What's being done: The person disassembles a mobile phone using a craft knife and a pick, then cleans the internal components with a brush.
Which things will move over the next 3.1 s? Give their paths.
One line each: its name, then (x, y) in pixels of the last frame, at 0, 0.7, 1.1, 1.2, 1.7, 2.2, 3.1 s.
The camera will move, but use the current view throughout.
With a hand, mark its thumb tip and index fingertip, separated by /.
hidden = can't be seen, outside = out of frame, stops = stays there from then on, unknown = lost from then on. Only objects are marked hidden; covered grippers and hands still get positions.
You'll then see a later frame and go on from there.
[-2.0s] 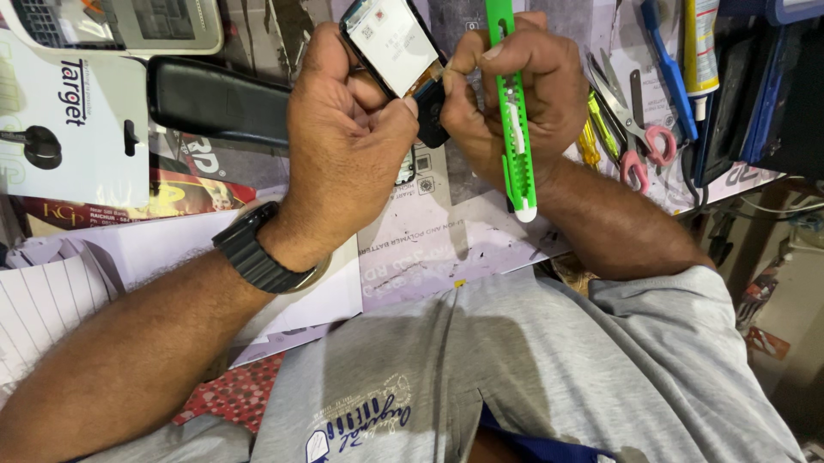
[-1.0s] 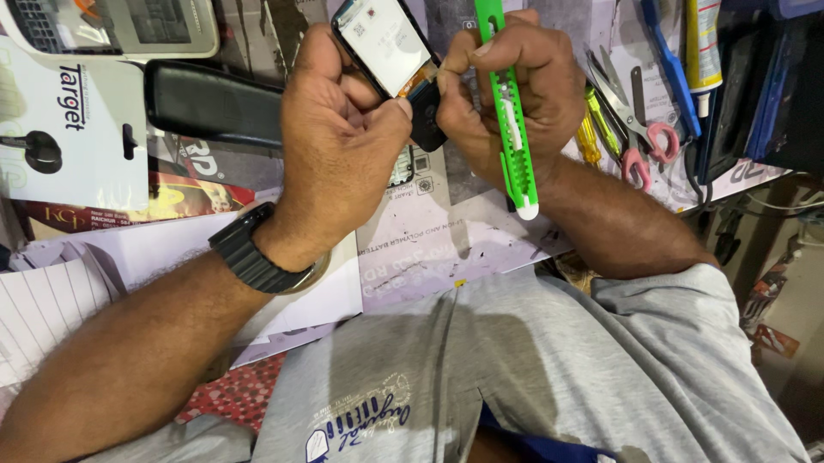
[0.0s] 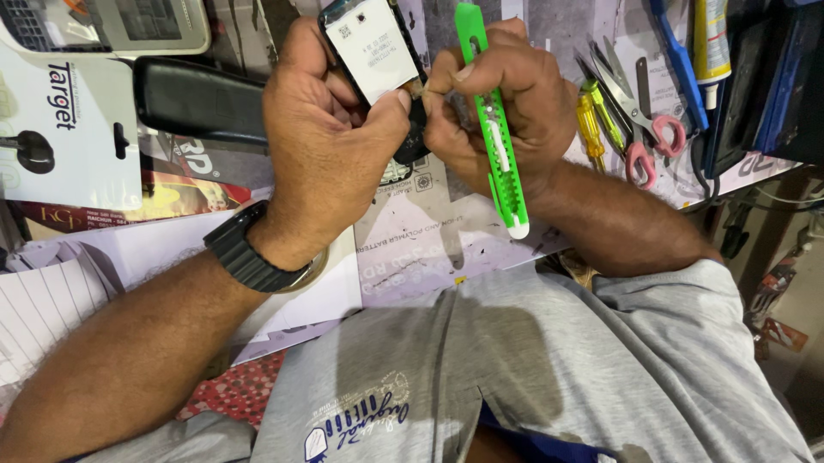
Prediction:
opened black mobile phone body: (380, 69) (379, 77) (381, 76) (380, 75) (390, 65) (402, 70) (393, 71)
green craft knife: (492, 121) (493, 127) (505, 127) (509, 124) (599, 39) (545, 36) (488, 66)
left hand: (399, 88)/(371, 60) (401, 93)/(375, 60) (402, 91)/(376, 68) (400, 90)/(375, 69) (408, 83)/(381, 51) (377, 81)/(393, 46) (343, 67)/(381, 48)
right hand: (428, 100)/(471, 75) (429, 109)/(478, 78) (441, 104)/(487, 77) (444, 101)/(491, 74) (494, 6)/outside outside (527, 31)/outside

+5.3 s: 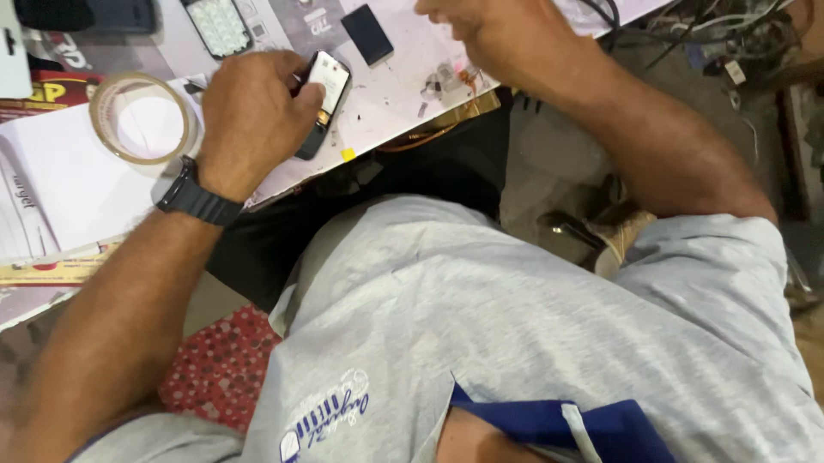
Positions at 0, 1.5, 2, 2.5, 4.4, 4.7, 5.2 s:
opened black mobile phone body: (323, 98) (343, 187) (343, 187) (343, 187) (310, 106) (306, 125) (308, 125)
blue toothbrush: hidden outside outside outside (414, 83) (410, 105) (404, 144)
left hand: (319, 86)/(305, 68) outside outside unknown

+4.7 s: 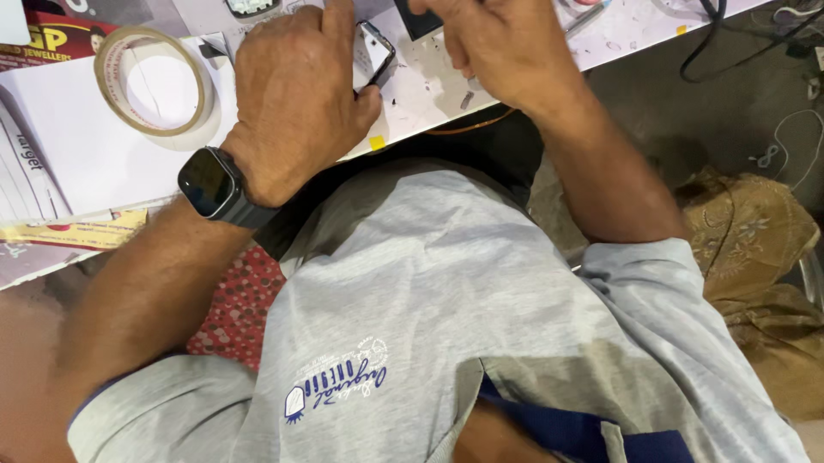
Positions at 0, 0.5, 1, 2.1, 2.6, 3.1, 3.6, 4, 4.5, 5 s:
opened black mobile phone body: (371, 58) (374, 56) outside outside outside outside outside outside outside outside
blue toothbrush: (487, 42) (469, 91) hidden outside outside outside outside outside outside outside
left hand: (372, 87)/(344, 12) (414, 81)/(380, 33) outside outside outside outside outside outside outside outside
right hand: outside/(431, 19) (390, 27)/(400, 41) outside outside outside outside outside outside outside outside

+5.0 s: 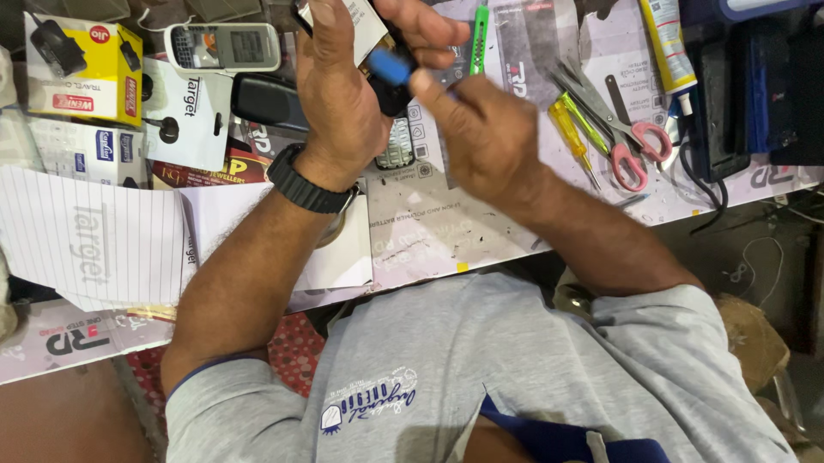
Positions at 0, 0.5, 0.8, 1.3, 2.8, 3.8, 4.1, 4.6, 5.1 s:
blue toothbrush: (412, 77) (410, 75) (409, 84) (416, 64) (413, 81) (421, 70) (407, 97) (418, 83) (430, 67)
left hand: (309, 8)/(412, 30) (305, 10)/(404, 19) (305, 9)/(407, 28) (299, 7)/(404, 31) (310, 1)/(402, 10) (316, 6)/(410, 21) (315, 8)/(404, 20) (319, 12)/(411, 28) (311, 8)/(397, 15)
right hand: (445, 101)/(421, 75) (438, 100)/(414, 79) (445, 94)/(418, 71) (442, 96)/(413, 74) (444, 106)/(425, 78) (444, 106)/(419, 82) (444, 108)/(419, 85) (445, 105)/(428, 77) (453, 105)/(441, 74)

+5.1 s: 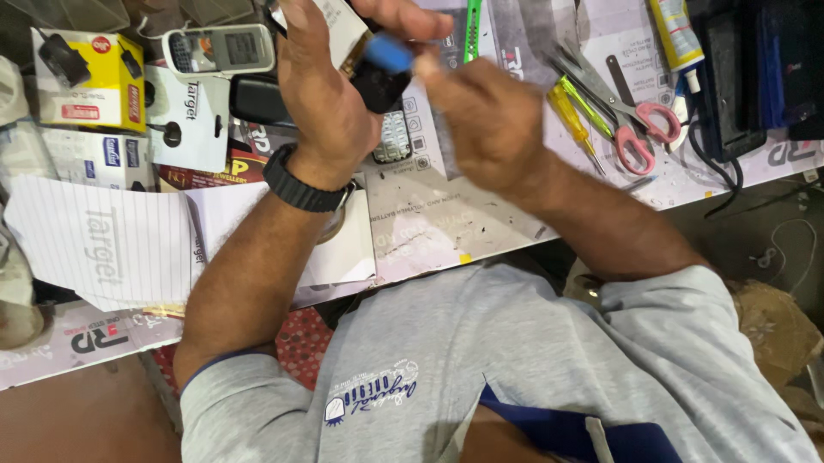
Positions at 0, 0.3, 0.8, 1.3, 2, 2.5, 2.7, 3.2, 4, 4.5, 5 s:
opened black mobile phone body: (350, 41) (376, 44) (429, 87) (386, 93) (365, 74) (365, 69) (362, 71) (365, 74) (365, 79) (363, 73) (374, 78)
blue toothbrush: (412, 62) (497, 47) (542, 42) (485, 68) (420, 98) (420, 90) (423, 92) (423, 88) (421, 86) (427, 89) (424, 96)
left hand: (281, 11)/(374, 11) (298, 29)/outside (258, 7)/(436, 27) (383, 107)/(410, 86) (396, 111)/(389, 56) (405, 108)/(388, 46) (403, 111)/(385, 54) (407, 114)/(387, 53) (409, 121)/(390, 66) (407, 121)/(393, 60) (414, 122)/(398, 69)
right hand: (440, 98)/(422, 69) (453, 77)/(476, 14) (498, 67)/(508, 65) (462, 42)/(459, 33) (438, 93)/(385, 80) (441, 98)/(393, 77) (432, 91)/(389, 70) (429, 91)/(390, 68) (428, 96)/(388, 77) (436, 90)/(395, 73) (419, 112)/(386, 89)

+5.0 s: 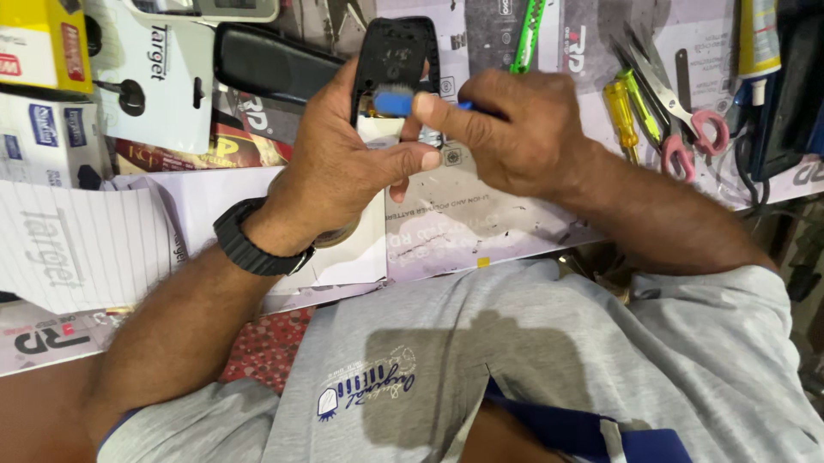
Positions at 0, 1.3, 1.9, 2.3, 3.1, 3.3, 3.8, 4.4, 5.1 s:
opened black mobile phone body: (389, 90) (447, 60) (480, 111) (492, 126) (441, 134) (434, 127) (496, 174) (549, 168) (549, 168)
green craft knife: (529, 35) outside (560, 57) (560, 78) (516, 132) (533, 139) (581, 123) (558, 157) (538, 166)
blue toothbrush: (440, 105) (485, 121) stops
left hand: (437, 155)/(420, 81) (437, 100)/(419, 39) (451, 137)/(443, 104) (467, 167)/(467, 124) (431, 185)/(463, 117) (440, 176)/(451, 109) (471, 204)/(475, 162) (504, 131)/(503, 111) (496, 137)/(522, 118)
right hand: (437, 132)/(408, 115) (498, 26)/outside (563, 98)/(567, 52) (572, 132)/(570, 77) (545, 166)/(515, 153) (538, 186)/(530, 167) (590, 166)/(574, 149) (563, 187)/(566, 151) (548, 191)/(545, 160)

